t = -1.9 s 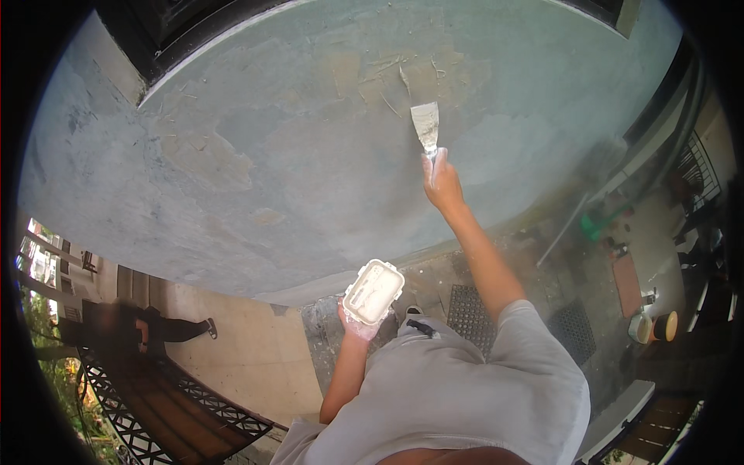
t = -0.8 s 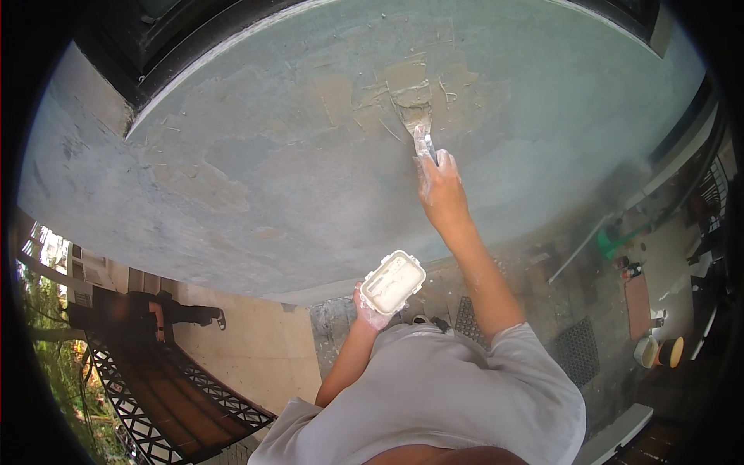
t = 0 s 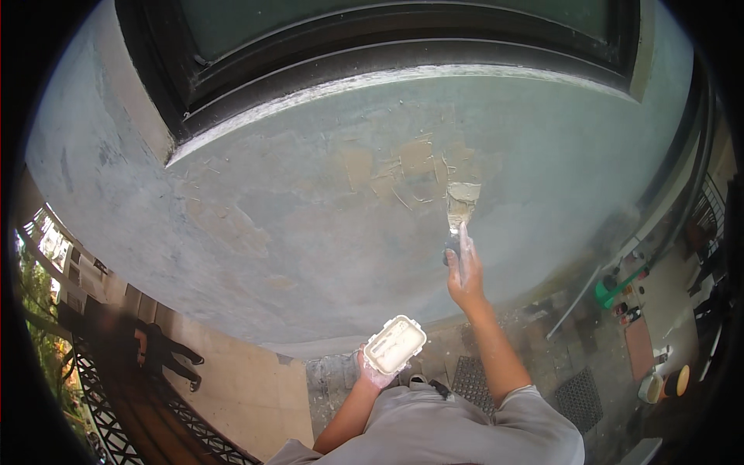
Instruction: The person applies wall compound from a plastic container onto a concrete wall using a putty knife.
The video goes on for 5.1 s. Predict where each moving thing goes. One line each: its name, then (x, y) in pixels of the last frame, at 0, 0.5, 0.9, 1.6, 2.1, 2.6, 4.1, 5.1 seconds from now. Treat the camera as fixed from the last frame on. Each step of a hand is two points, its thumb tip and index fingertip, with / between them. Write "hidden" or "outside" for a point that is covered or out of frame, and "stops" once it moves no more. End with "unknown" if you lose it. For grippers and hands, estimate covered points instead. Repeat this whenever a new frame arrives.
metal putty knife with gray handle: (458, 219) (439, 185) (457, 208) (452, 209) (447, 229) (448, 249) (460, 291) (487, 357)
white plastic container of wall compound: (394, 344) (399, 349) (385, 362) (354, 412) (368, 378) (387, 365) (406, 322) (442, 327)
left hand: (368, 340)/(395, 324) (368, 340)/(398, 329) (354, 358)/(382, 346) (328, 412)/(349, 397) (340, 374)/(364, 359) (359, 358)/(384, 345) (386, 303)/(417, 308) (426, 302)/(455, 311)
right hand: (449, 250)/(459, 221) (438, 220)/(441, 189) (453, 232)/(456, 205) (452, 245)/(450, 211) (448, 260)/(443, 224) (445, 276)/(445, 242) (438, 315)/(461, 295) (465, 356)/(462, 363)

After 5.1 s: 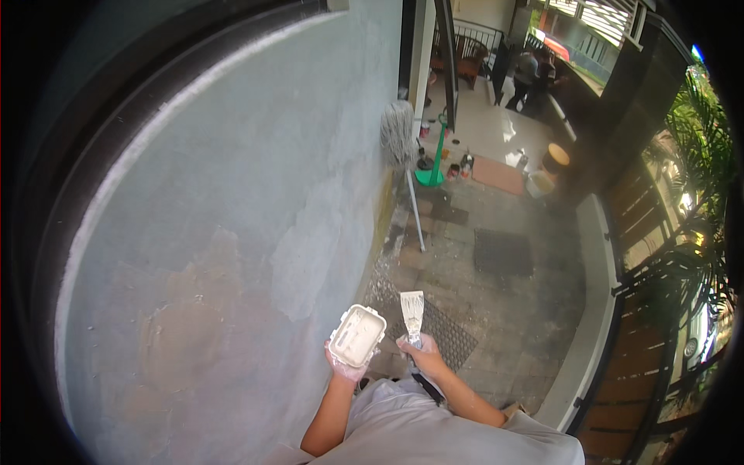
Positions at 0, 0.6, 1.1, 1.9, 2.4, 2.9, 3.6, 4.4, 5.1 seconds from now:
metal putty knife with gray handle: (413, 324) (447, 307) (441, 329) (435, 316) (431, 303) (385, 332) (283, 284) (294, 267) (272, 253)
white plastic container of wall compound: (357, 336) (375, 337) (392, 357) (350, 381) (346, 372) (340, 372) (322, 376) (327, 367) (329, 370)
left hand: (325, 334)/(350, 316) (348, 343)/(366, 319) (373, 367)/(381, 345) (336, 392)/(339, 373) (331, 382)/(334, 364) (320, 388)/(322, 361) (314, 394)/(309, 377) (318, 383)/(316, 366) (321, 383)/(317, 368)
right hand: (399, 340)/(402, 345) (435, 325)/(437, 330) (438, 345)/(443, 350) (431, 330)/(433, 335) (425, 319)/(424, 322) (395, 339)/(387, 342) (286, 301)/(286, 288) (297, 282)/(297, 267) (280, 262)/(289, 269)

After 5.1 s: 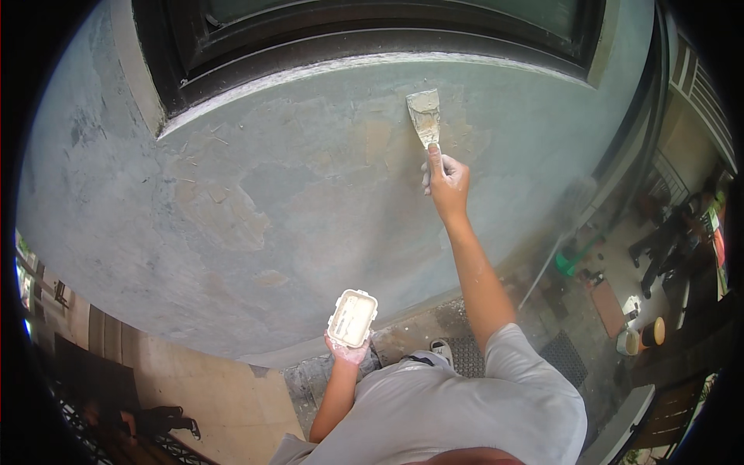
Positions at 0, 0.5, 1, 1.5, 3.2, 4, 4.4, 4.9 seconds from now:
metal putty knife with gray handle: (431, 139) (431, 164) (419, 169) (398, 143) (381, 339) (417, 352) (407, 339) (444, 333)
white plastic container of wall compound: (352, 319) (354, 317) (351, 320) (350, 323) (375, 313) (376, 307) stops
left hand: (332, 320)/(345, 306) (331, 320)/(347, 304) (328, 325)/(344, 308) (329, 328)/(344, 310) (342, 305)/(368, 293) (344, 303)/(369, 291) (345, 300)/(371, 286) (342, 296)/(372, 288)
right hand: (433, 147)/(429, 171) (431, 172)/(433, 198) (421, 181)/(405, 189) (402, 148)/(394, 187) (391, 369)/(389, 353) (431, 375)/(424, 358) (420, 349)/(416, 353) (456, 344)/(457, 347)

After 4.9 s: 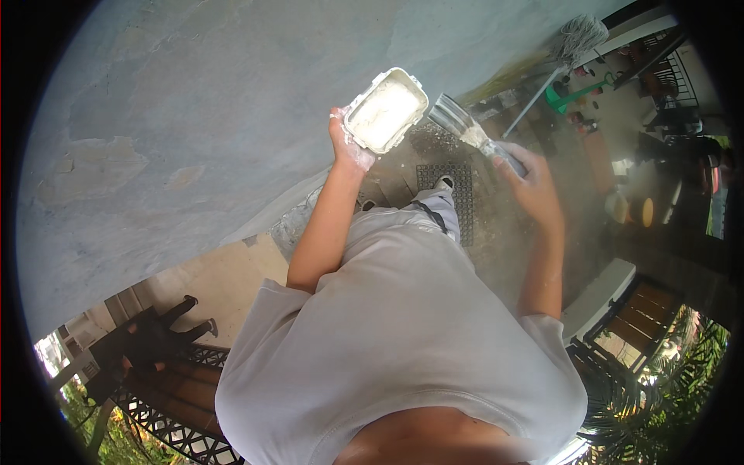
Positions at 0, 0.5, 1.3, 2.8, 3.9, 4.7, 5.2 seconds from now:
metal putty knife with gray handle: (478, 138) (461, 111) (431, 125) (423, 53) outside outside (394, 15)
white plastic container of wall compound: (385, 112) (391, 122) (397, 122) (365, 123) (358, 132) (362, 135) (362, 137)
left hand: (335, 106)/(372, 91) (346, 106)/(375, 98) (350, 104)/(375, 101) (335, 112)/(368, 100) (327, 126)/(359, 110) stops
right hand: (495, 153)/(493, 158) (493, 86)/(496, 91) (447, 99)/(447, 97) (420, 98)/(429, 67) (400, 21)/outside (402, 35)/(407, 5) (402, 53)/(402, 35)

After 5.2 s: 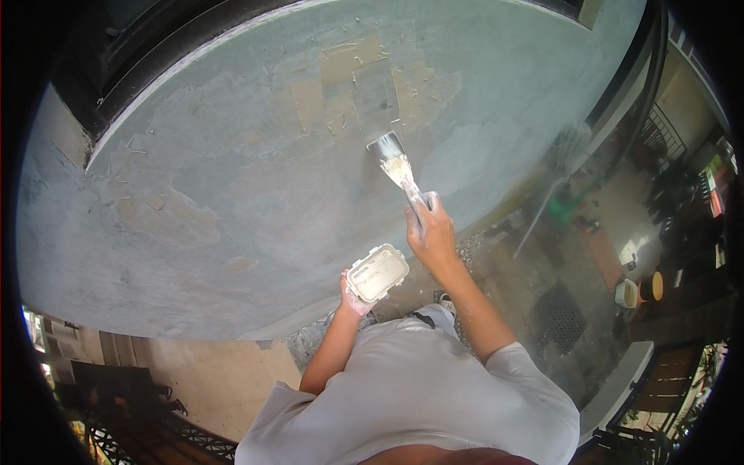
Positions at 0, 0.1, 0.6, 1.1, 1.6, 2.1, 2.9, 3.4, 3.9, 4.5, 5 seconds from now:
metal putty knife with gray handle: (402, 178) (402, 182) (389, 184) (383, 204) (398, 190) (416, 141) (389, 162) (401, 149) (410, 228) (449, 263) (454, 260)
white plastic container of wall compound: (378, 273) (376, 273) (376, 275) (370, 283) (374, 284) (373, 283) (379, 276) (386, 286) (380, 282) (390, 277) (384, 267)
left hand: (352, 265)/(378, 254) (351, 267)/(376, 254) (348, 270)/(374, 258) (345, 280)/(368, 266) (348, 277)/(373, 265) (346, 276)/(372, 266) (356, 268)/(382, 258) (361, 273)/(389, 267) (367, 269)/(387, 262) (367, 262)/(393, 254) (359, 258)/(384, 247)
right hand: (407, 211)/(408, 195) (407, 216)/(407, 201) (393, 218)/(392, 201) (388, 233)/(387, 216) (396, 221)/(397, 202) (412, 180)/(414, 166) (378, 197)/(383, 182) (385, 179)/(394, 160) (416, 248)/(406, 224) (432, 294)/(450, 264) (439, 289)/(455, 260)

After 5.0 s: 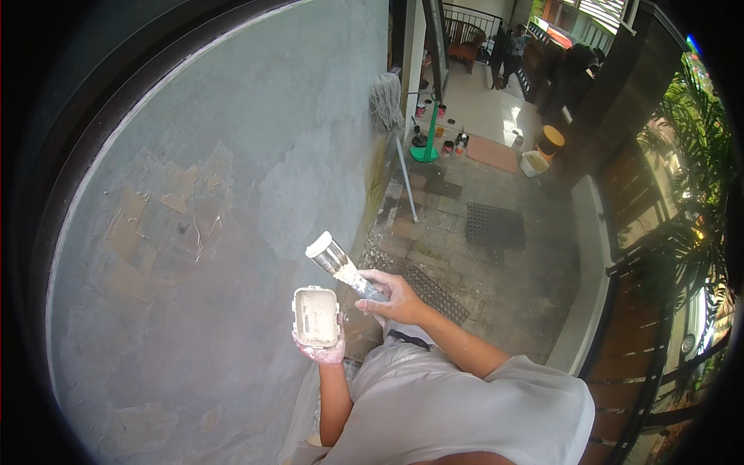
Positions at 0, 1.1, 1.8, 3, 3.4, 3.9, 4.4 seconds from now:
metal putty knife with gray handle: (351, 276) (328, 273) (246, 212) (200, 206) (194, 217) (193, 218) (163, 179)
white plastic container of wall compound: (316, 317) hidden (300, 349) (305, 359) (304, 355) stops
right hand: (358, 305)/(353, 273) (332, 310)/(328, 290) (247, 226)/(252, 215) (196, 222)/(201, 213) (179, 229)/(189, 225) (188, 221)/(192, 217) (147, 186)/(164, 182)

